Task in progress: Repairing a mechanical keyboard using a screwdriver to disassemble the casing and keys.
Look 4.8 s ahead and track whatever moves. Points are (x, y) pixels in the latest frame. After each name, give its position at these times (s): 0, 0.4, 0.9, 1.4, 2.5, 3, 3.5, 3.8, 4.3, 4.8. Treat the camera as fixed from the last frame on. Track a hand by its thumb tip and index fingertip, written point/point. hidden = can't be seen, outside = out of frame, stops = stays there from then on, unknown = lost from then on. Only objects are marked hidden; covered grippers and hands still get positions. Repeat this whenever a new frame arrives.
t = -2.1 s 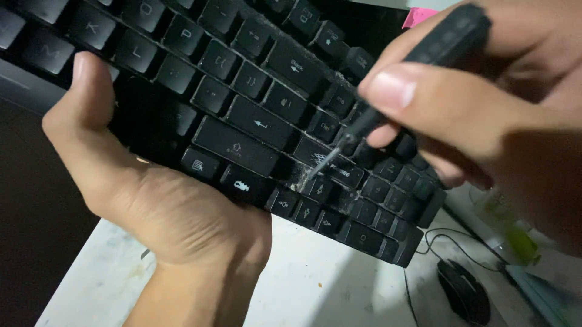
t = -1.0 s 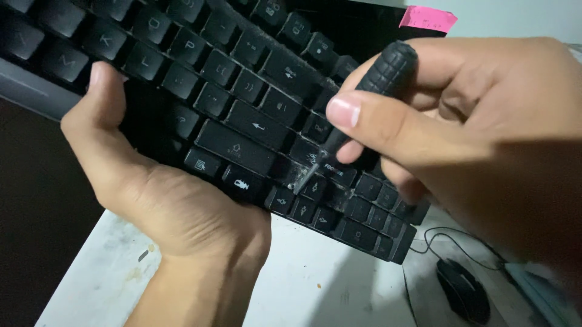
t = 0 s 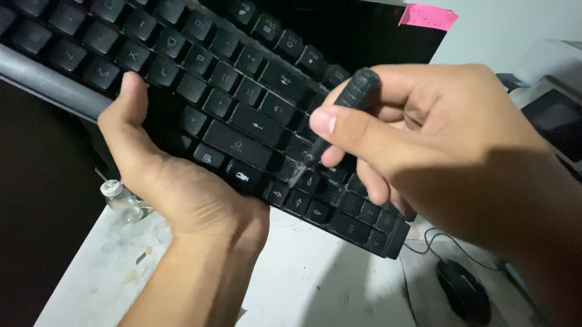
black keyboard: (220, 98) (220, 101) (222, 106) (230, 95) (229, 102) (225, 98) (228, 105) (213, 148) (208, 167) (206, 166)
black-handled screwdriver: (335, 125) (379, 113) (382, 131) (346, 129) (442, 133) (402, 187) (436, 145) (408, 207) (382, 259) (462, 257)
left hand: (118, 84)/(171, 67) (121, 91)/(171, 76) (120, 96)/(166, 76) (135, 92)/(186, 67) (136, 84)/(184, 70) (153, 81)/(189, 76) (171, 86)/(206, 84) (163, 136)/(200, 130) (171, 163)/(199, 149) (164, 157)/(190, 140)
right hand: (332, 125)/(341, 145) (390, 95)/(376, 114) (382, 116)/(387, 128) (346, 134)/(353, 142) (434, 155)/(423, 151) (420, 193)/(406, 172) (459, 144)/(448, 124) (419, 216)/(416, 188) (390, 279)/(391, 250) (448, 267)/(454, 242)

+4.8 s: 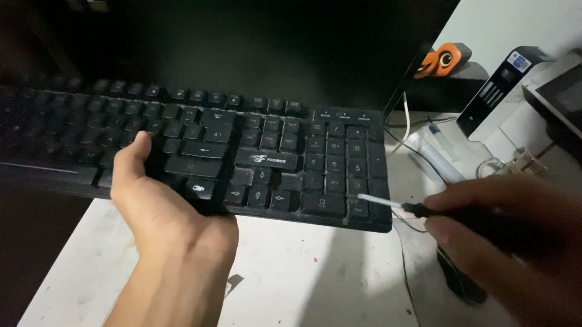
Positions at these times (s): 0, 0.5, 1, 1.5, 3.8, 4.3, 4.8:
black keyboard: (186, 144) (186, 157) (188, 155) (196, 146) (232, 154) (235, 163) (233, 159)
black-handled screwdriver: (459, 221) (431, 250) (427, 237) (472, 227) hidden hidden (451, 133)
left hand: (142, 136)/(168, 119) (144, 142)/(169, 127) (154, 141)/(177, 126) (150, 137)/(178, 120) (167, 141)/(207, 130) (166, 145)/(205, 135) (162, 144)/(200, 134)
right hand: (444, 232)/(451, 206) (425, 280)/(412, 235) (420, 252)/(417, 225) (477, 246)/(480, 229) unknown

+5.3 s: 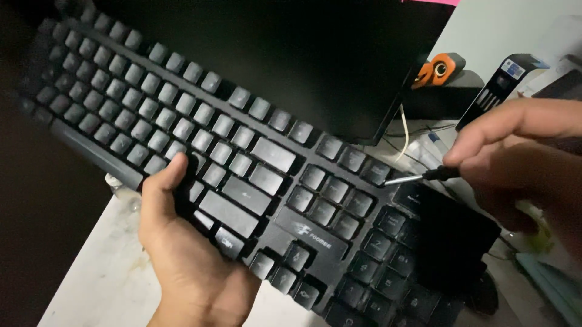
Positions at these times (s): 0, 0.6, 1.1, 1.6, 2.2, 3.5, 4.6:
black keyboard: (244, 173) (248, 149) (302, 118) (319, 117) (331, 109) (334, 114) (343, 92)
black-handled screwdriver: (447, 173) (452, 104) (375, 107) (397, 117) hidden hidden hidden
left hand: (174, 158)/(206, 144) (227, 147)/(241, 136) (295, 135)/(303, 131) (314, 131)/(317, 128) (321, 137)/(319, 140) (320, 140)/(319, 137) (325, 128)/(323, 127)
right hand: (486, 153)/(466, 155) (441, 106)/(424, 81) (383, 113)/(366, 101) (394, 85)/(368, 75) (417, 46)/(386, 47) (405, 68)/(363, 71) (524, 13)/outside

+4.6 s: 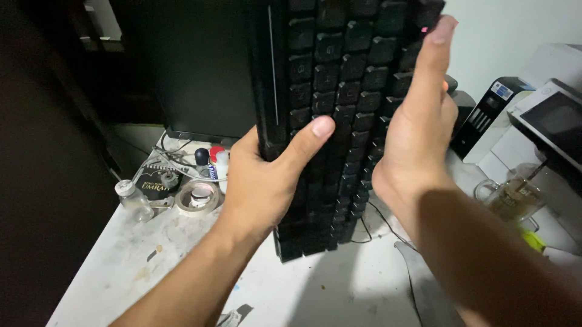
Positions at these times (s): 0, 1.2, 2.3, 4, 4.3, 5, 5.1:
black keyboard: (336, 100) (335, 105) (394, 90) (379, 113) (335, 112) (323, 99) (316, 100)
left hand: (324, 125)/(321, 129) (315, 121)/(316, 83) (397, 181)/(288, 45) (462, 194)/outside (419, 154)/(307, 9) (393, 125)/outside (384, 118)/outside
right hand: (447, 41)/(414, 32) (385, 28)/(323, 66) outside/(558, 94) unknown

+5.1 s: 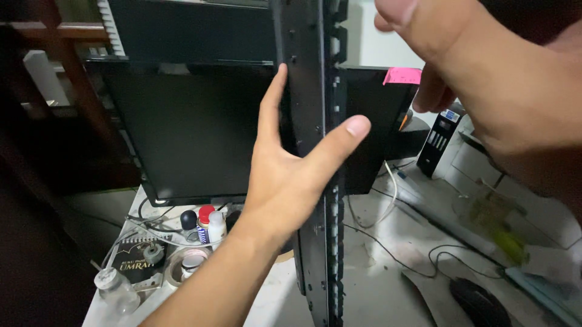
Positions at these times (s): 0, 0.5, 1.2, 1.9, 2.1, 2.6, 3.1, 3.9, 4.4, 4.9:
black keyboard: (314, 127) (313, 131) (317, 165) (310, 173) (294, 174) (250, 164) (229, 165) (235, 162) (235, 162) (228, 164)
black-handled screwdriver: hidden (452, 69) (422, 195) (398, 245) (401, 272) (407, 287) (393, 277) (342, 231) (352, 235) (365, 245)
left hand: (360, 129)/(284, 68) (352, 133)/(289, 77) (313, 115)/(277, 94) (285, 109)/(265, 101) (261, 107)/(257, 98) (199, 106)/(241, 119) (164, 107)/(230, 119) (168, 110)/(223, 113) (165, 111)/(217, 106) (165, 115)/(214, 109)
right hand: (395, 7)/(384, 24) (405, 58)/(402, 40) (399, 190)/(392, 165) (368, 248)/(364, 212) (375, 278)/(374, 236) (376, 285)/(368, 248) (363, 274)/(356, 242) (309, 231)/(310, 207) (322, 227)/(317, 208) (339, 244)/(339, 219)

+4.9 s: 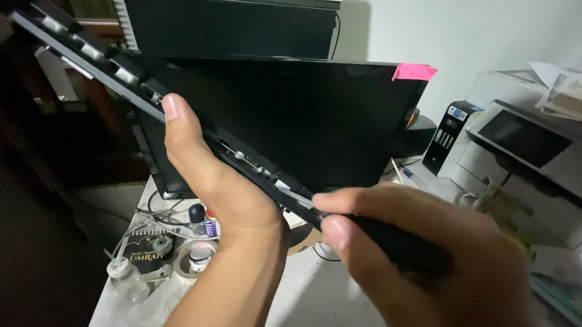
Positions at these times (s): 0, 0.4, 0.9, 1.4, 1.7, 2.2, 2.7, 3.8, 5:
black keyboard: (227, 150) (228, 149) (219, 155) (217, 157) (209, 161) (206, 164) (207, 163) (210, 166) (206, 171)
black-handled screwdriver: (366, 230) (368, 235) (409, 256) (374, 235) (378, 235) (404, 246) (380, 236) (416, 242) (392, 239)
left hand: (162, 98)/(213, 94) (162, 97)/(212, 98) (136, 99)/(210, 97) (131, 109)/(206, 94) (117, 117)/(190, 108) (114, 125)/(184, 110) (117, 124)/(188, 111) (121, 130)/(195, 112) (113, 129)/(187, 109)
right hand: (339, 229)/(340, 205) (339, 230)/(334, 209) (389, 245)/(379, 227) (346, 230)/(344, 215) (356, 235)/(356, 216) (390, 229)/(388, 223) (351, 242)/(353, 219) (394, 238)/(391, 225) (373, 240)/(372, 223)

